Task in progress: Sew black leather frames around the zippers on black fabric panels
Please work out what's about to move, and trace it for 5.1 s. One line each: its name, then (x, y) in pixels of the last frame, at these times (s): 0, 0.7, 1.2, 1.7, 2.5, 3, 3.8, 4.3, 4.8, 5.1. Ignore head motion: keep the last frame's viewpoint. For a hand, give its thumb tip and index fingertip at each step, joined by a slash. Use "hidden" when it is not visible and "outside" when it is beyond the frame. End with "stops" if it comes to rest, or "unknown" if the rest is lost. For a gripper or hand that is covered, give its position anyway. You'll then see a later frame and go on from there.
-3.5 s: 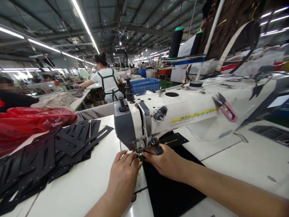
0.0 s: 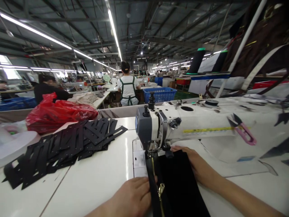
black fabric panel with gold zipper and leather frame: (174, 187) (174, 184) (173, 179) (169, 177) (169, 174) (171, 182) (175, 187) (178, 187) (178, 186) (176, 180)
left hand: (153, 197)/(164, 190) (148, 175)/(152, 176) (145, 173)/(151, 172) (142, 172)/(150, 166) (141, 173)/(152, 163) (144, 175)/(153, 163) (147, 172)/(153, 163) (152, 182)/(158, 179) (147, 187)/(158, 178) (154, 192)/(156, 196)

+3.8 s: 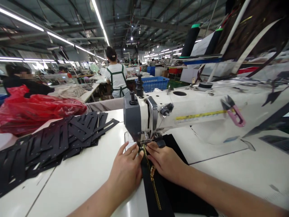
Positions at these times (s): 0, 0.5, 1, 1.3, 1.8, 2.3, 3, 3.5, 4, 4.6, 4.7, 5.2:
black fabric panel with gold zipper and leather frame: (168, 175) (171, 176) (170, 176) (169, 172) (170, 166) (179, 167) (172, 180) (170, 174) (167, 172) (171, 173) stops
left hand: (139, 165)/(146, 154) (144, 175)/(151, 169) (140, 179)/(150, 170) (145, 187)/(148, 190) (156, 177)/(159, 178) (148, 165)/(146, 170) (140, 193)/(151, 182) (150, 184)/(156, 170) (150, 185)/(154, 170) (150, 183)/(155, 168) stops
right hand: (150, 154)/(144, 149) outside/(156, 204) (166, 212)/(154, 207) (166, 187)/(155, 195) (171, 187)/(159, 178) (183, 158)/(180, 162) (169, 213)/(153, 204) (161, 208)/(151, 207) (155, 174)/(145, 161) (170, 131)/(172, 131) (170, 132)/(171, 130) (167, 160)/(159, 151)

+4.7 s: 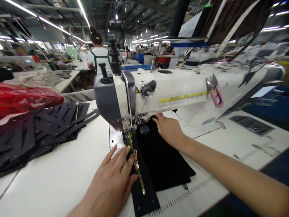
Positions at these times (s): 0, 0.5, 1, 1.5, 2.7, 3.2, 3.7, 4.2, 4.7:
black fabric panel with gold zipper and leather frame: (155, 159) (153, 160) (151, 158) (153, 158) (151, 153) (148, 143) (145, 137) stops
left hand: (135, 172)/(139, 157) (134, 172)/(138, 159) (136, 173)/(137, 159) (134, 173)/(136, 157) (131, 164)/(131, 153) (128, 150)/(128, 143) (126, 144)/(127, 140) (126, 156)/(134, 148) (126, 154)/(132, 149)
right hand: (155, 120)/(156, 117) (151, 148)/(144, 140) (138, 166)/(132, 159) (139, 168)/(135, 172) (137, 167)/(130, 151) (133, 154)/(128, 140) (133, 144)/(125, 138) (133, 140)/(133, 138) (134, 133)/(135, 136)

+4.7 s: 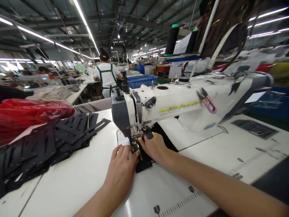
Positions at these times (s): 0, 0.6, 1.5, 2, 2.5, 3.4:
black fabric panel with gold zipper and leather frame: (151, 143) (153, 142) (150, 136) (149, 132) (148, 130) (147, 130)
left hand: (135, 158)/(140, 154) (136, 160)/(140, 156) (134, 158)/(139, 155) (134, 152)/(138, 151) (133, 147)/(136, 150) (132, 146)/(134, 148)
right hand: (141, 139)/(142, 141) (144, 165)/(136, 157) (146, 154)/(139, 151) (144, 145)/(137, 146) (142, 142)/(136, 144) (144, 143)/(142, 141)

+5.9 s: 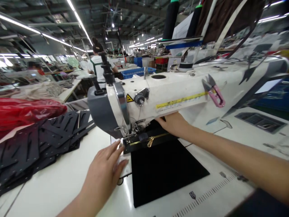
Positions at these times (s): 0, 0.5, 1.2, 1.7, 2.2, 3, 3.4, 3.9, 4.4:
black fabric panel with gold zipper and leather frame: (160, 160) (157, 160) (158, 158) (159, 159) (160, 158) (158, 157) (157, 156) stops
left hand: (128, 161)/(129, 152) (125, 155)/(130, 152) (119, 156)/(127, 148) (122, 150)/(128, 148) (123, 149)/(127, 148) (124, 150)/(128, 147) (122, 147)/(127, 147) stops
right hand: (154, 124)/(155, 126) (138, 150)/(132, 147) (137, 149)/(132, 149) (137, 150)/(132, 149) (137, 150)/(132, 148) (136, 149)/(133, 148) (136, 147)/(133, 149) (135, 146)/(134, 150) (133, 146)/(133, 149)

